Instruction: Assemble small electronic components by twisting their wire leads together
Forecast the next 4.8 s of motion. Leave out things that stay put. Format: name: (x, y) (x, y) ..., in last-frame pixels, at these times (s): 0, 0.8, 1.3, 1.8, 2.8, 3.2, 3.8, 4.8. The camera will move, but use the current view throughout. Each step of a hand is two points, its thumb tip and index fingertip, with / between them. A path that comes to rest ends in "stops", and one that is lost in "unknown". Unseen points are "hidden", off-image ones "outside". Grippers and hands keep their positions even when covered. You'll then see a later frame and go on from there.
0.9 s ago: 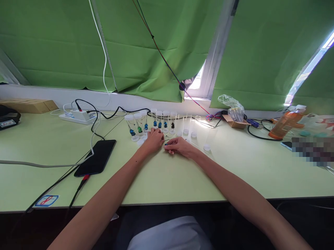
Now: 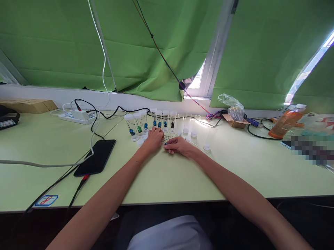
left hand: (161, 137)/(162, 141) (166, 129)/(167, 129) (167, 128)/(168, 126) (170, 132)/(168, 135) (171, 134)/(169, 138) stops

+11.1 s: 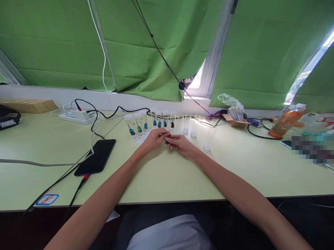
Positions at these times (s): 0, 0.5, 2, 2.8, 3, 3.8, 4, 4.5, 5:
right hand: (167, 139)/(166, 140) (167, 139)/(166, 137) (175, 128)/(175, 128) (171, 134)/(169, 135) (172, 134)/(169, 133) (169, 135)/(170, 135) (169, 133)/(171, 137) (173, 129)/(171, 134) (171, 132)/(169, 133)

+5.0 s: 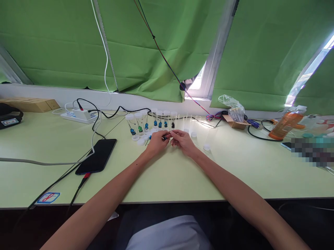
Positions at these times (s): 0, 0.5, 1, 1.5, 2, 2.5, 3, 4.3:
blue component with wire leads: (164, 138) (164, 138) (159, 135) (162, 136) (162, 136) (162, 135) (157, 134) (162, 135)
blue component with wire leads: (150, 138) (150, 138) hidden hidden hidden hidden (155, 144) (156, 146)
left hand: (169, 137)/(171, 138) (172, 136)/(173, 139) (170, 133)/(169, 136) (165, 129)/(164, 131) (165, 129)/(164, 131) (166, 128)/(162, 131) (158, 124)/(157, 127) (166, 128)/(164, 131)
right hand: (171, 132)/(170, 133) (170, 132)/(171, 134) (178, 129)/(176, 132) (174, 139)/(171, 134) (171, 142)/(165, 140) (170, 141)/(165, 141) (169, 141)/(166, 143) (167, 142)/(167, 143)

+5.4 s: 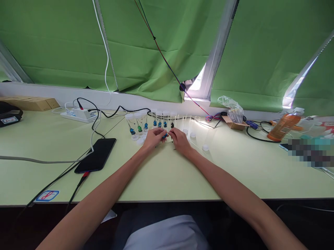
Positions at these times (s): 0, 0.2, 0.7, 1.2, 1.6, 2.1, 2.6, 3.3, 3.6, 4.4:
blue component with wire leads: (164, 137) (165, 137) (167, 137) (167, 138) (168, 140) stops
left hand: (169, 131)/(167, 134) (170, 131)/(168, 135) (170, 132)/(169, 136) (171, 134)/(169, 137) (172, 136)/(170, 140) stops
right hand: (170, 132)/(171, 136) (171, 132)/(170, 136) (171, 131)/(169, 132) (173, 130)/(170, 131) (175, 129)/(172, 130) (174, 129)/(172, 131) (176, 128)/(173, 130) (176, 129)/(173, 131) (176, 129)/(173, 131) (174, 130)/(173, 134)

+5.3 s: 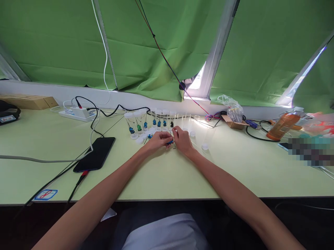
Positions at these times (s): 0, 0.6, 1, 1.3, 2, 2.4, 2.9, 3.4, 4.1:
blue component with wire leads: (171, 142) (170, 142) (170, 141) (170, 142) (168, 139) (168, 137) (166, 136) (164, 132) (165, 131)
left hand: (175, 138)/(174, 141) (173, 137)/(173, 140) (173, 136)/(172, 140) (173, 138)/(173, 140) (173, 138)/(173, 139) (173, 140)/(172, 136) (172, 138)/(170, 135) (171, 135)/(167, 133) (169, 133)/(168, 131)

